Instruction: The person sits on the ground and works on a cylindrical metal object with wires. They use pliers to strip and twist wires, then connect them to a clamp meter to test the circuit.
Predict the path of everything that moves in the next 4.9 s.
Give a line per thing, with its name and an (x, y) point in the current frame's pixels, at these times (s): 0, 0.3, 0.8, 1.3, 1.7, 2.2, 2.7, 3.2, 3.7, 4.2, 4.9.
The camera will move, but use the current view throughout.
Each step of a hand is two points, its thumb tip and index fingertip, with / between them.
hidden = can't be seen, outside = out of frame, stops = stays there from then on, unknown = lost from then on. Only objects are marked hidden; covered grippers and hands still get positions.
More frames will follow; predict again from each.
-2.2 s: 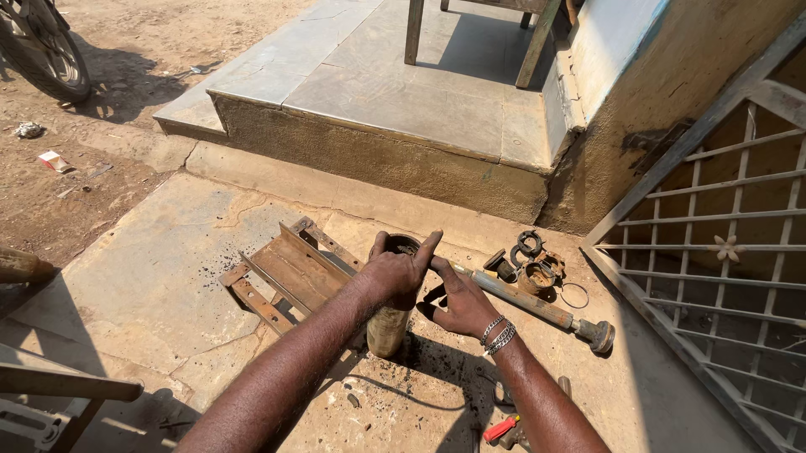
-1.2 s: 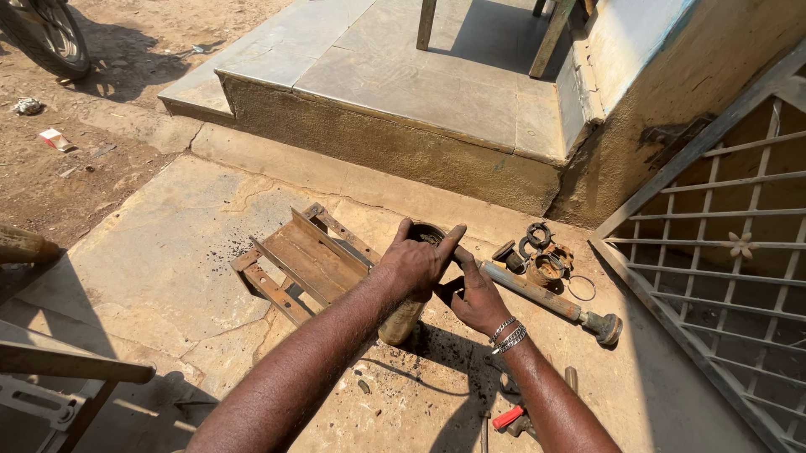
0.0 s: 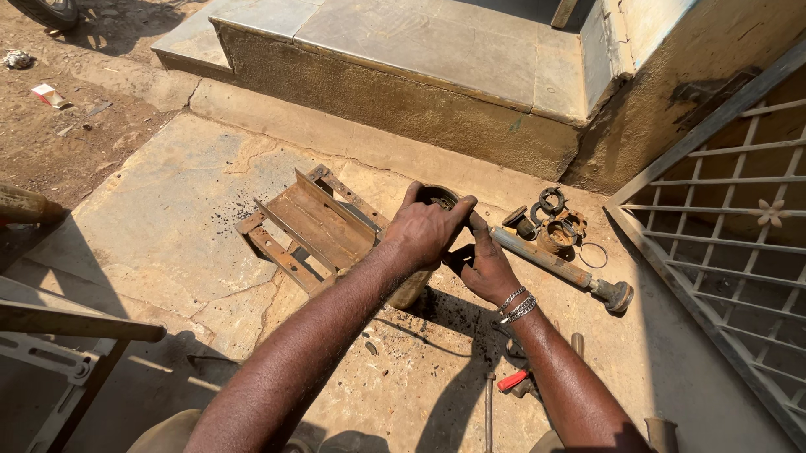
rusty metal cylinder (motor housing): (414, 279) (413, 281) (414, 281) (415, 281) (414, 276) (414, 275) (414, 279) (413, 280) (412, 265) (414, 256) (419, 243)
left hand: (440, 255)/(470, 195) (441, 244)/(462, 193) (432, 257)/(461, 201) (448, 263)/(461, 202) (446, 258)/(462, 205) (444, 243)/(457, 205) (447, 240)/(464, 194) (445, 248)/(467, 198) (440, 258)/(464, 191) (445, 202)/(444, 159) (373, 202)/(373, 197)

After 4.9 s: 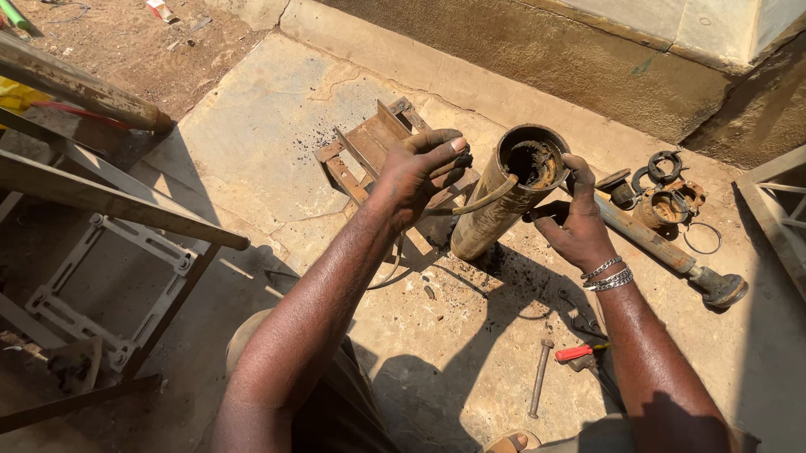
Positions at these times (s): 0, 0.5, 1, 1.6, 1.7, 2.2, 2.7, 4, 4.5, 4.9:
flat cable with coloured wires: (441, 211) (435, 219) (424, 220) (434, 229) (429, 236) (433, 236) (420, 216) (413, 228) stops
handful of dark debris: hidden hidden hidden hidden hidden hidden (517, 292) (587, 232) (596, 226) (596, 234)
left hand: (458, 143)/(457, 138) (466, 167)/(464, 164) (444, 188)/(443, 181) (404, 195)/(398, 176) (391, 203)/(384, 183) (421, 199)/(416, 178) (418, 169)/(414, 153) (413, 197)/(412, 185) stops
right hand: (536, 216)/(566, 152) (545, 221)/(584, 162) (581, 223)/(566, 236) (490, 280)/(496, 263) (485, 256)/(489, 239) (479, 306)/(477, 285) (513, 275)/(506, 269) (609, 214)/(587, 210) (603, 227)/(595, 211) (599, 213)/(586, 218)

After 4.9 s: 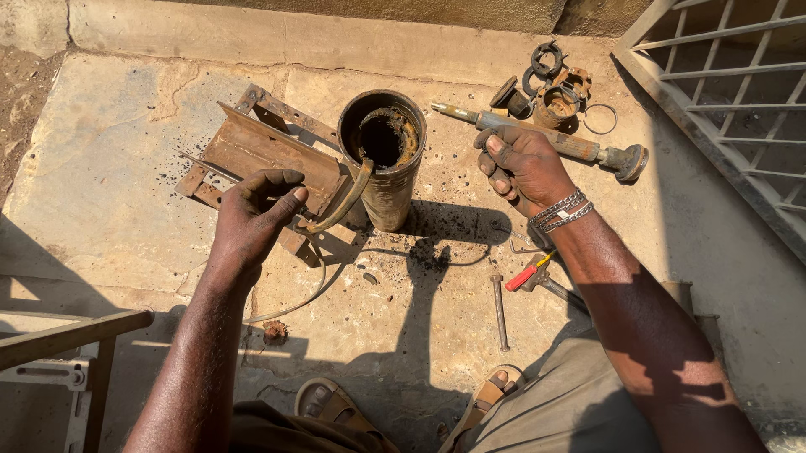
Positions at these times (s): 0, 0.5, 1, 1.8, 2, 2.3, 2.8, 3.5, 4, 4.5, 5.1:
handful of dark debris: (496, 160) (499, 169) (490, 162) (475, 187) hidden hidden hidden (470, 190) hidden hidden hidden
left hand: (302, 193)/(298, 181) (303, 193)/(299, 179) (307, 194)/(302, 181) (301, 199)/(296, 184) (301, 202)/(293, 184) (246, 168)/(259, 163) (233, 166)/(261, 164) (284, 193)/(269, 170) (286, 193)/(271, 171) (289, 196)/(277, 172) (313, 201)/(295, 176)
right hand: (491, 139)/(482, 147) (494, 128)/(486, 159) (498, 138)/(480, 144) (469, 153)/(457, 167) (458, 182)/(447, 168) (457, 170)/(447, 161) (451, 168)/(441, 167) (466, 164)/(459, 166) (456, 164)/(451, 177) (457, 171)/(459, 188) (477, 146)/(483, 166)

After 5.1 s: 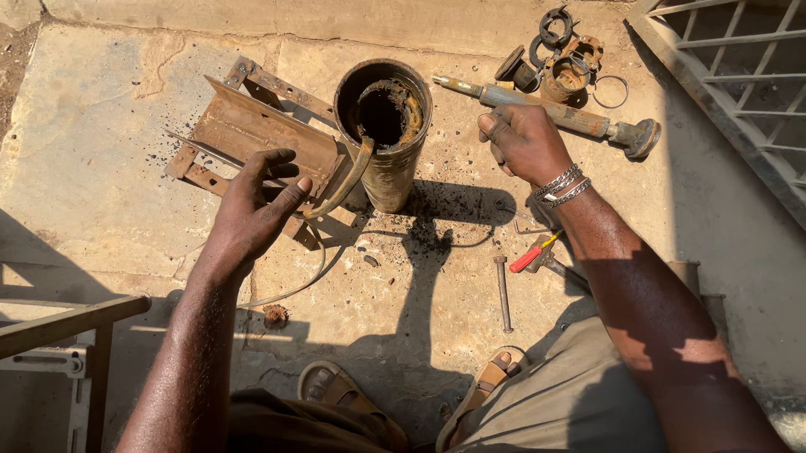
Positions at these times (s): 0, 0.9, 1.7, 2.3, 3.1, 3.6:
left hand: (310, 181)/(290, 155) (313, 182)/(292, 151) (315, 181)/(296, 151) (309, 185)/(290, 158) (455, 189)/(467, 199) (453, 211)/(452, 209)
right hand: (482, 121)/(488, 142) (484, 128)/(481, 121) (485, 140)/(479, 132) (501, 114)/(503, 107) (536, 182)/(506, 143) (552, 128)/(514, 117)

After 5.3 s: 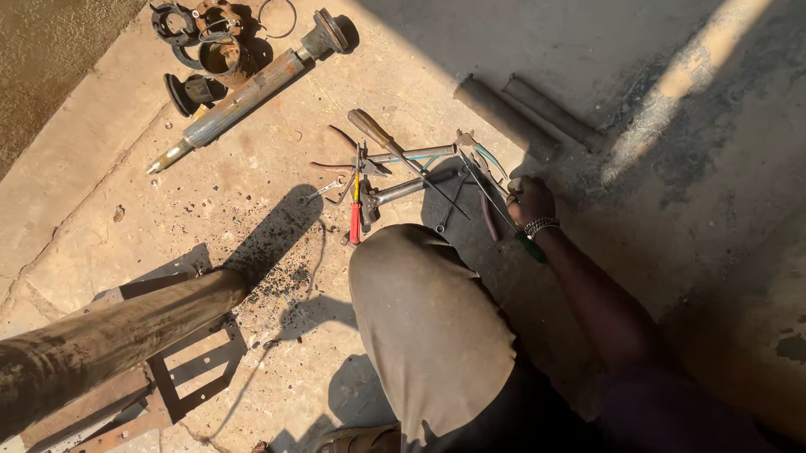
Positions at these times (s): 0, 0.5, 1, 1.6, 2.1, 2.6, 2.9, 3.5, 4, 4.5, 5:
large combination pliers: (491, 211) (496, 200) (496, 37) (123, 239) (111, 279) (165, 237) (166, 242) (175, 285) (161, 287) (125, 254) (161, 211)
right hand: (505, 189)/(509, 178) (487, 209)/(503, 183) (466, 53)/(465, 41) (154, 267)/(128, 251) (172, 323)/(136, 297) (219, 244)/(166, 239) (204, 257)/(176, 231) (224, 309)/(218, 300) (214, 308)/(218, 299) (170, 286)/(174, 287) (248, 241)/(173, 230)

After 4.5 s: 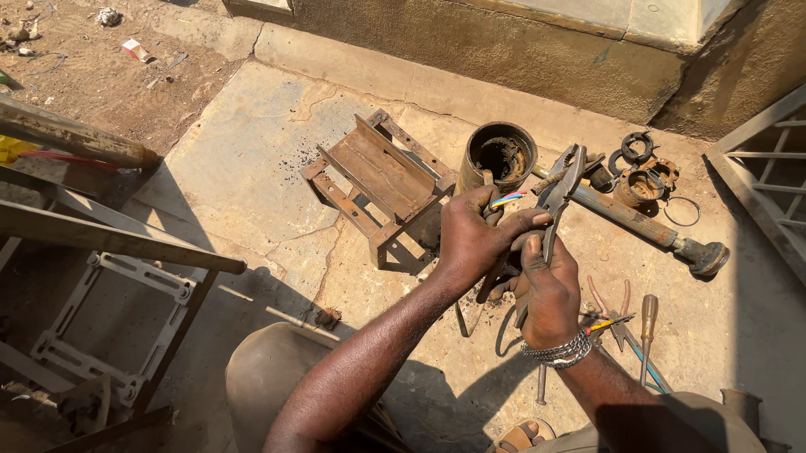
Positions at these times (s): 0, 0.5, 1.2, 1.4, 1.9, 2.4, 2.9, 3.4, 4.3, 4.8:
flat cable with coloured wires: (501, 201) (483, 203) (395, 291) (421, 306) (432, 309) (459, 312) (445, 310) (436, 308) (400, 333) (428, 302)
large combination pliers: (552, 208) (567, 212) (564, 211) (561, 207) (555, 204) (560, 192) (506, 222) (502, 222) (531, 251) (514, 228)
left hand: (538, 213)/(510, 210) (506, 214)/(501, 194) (376, 148)/(394, 137) (479, 214)/(484, 211) (505, 243)/(494, 235) (498, 237)/(494, 227) (476, 208)/(457, 201) (485, 213)/(468, 199) (497, 254)/(502, 249) (514, 234)/(492, 212)
right hand: (538, 243)/(519, 239) (562, 277)/(548, 221) (551, 276)/(537, 227) (529, 256)/(524, 228) (519, 249)/(518, 240) (522, 232)/(519, 222) (501, 265)/(479, 245) (498, 270)/(487, 257) (547, 256)/(534, 233) (523, 259)/(522, 237)

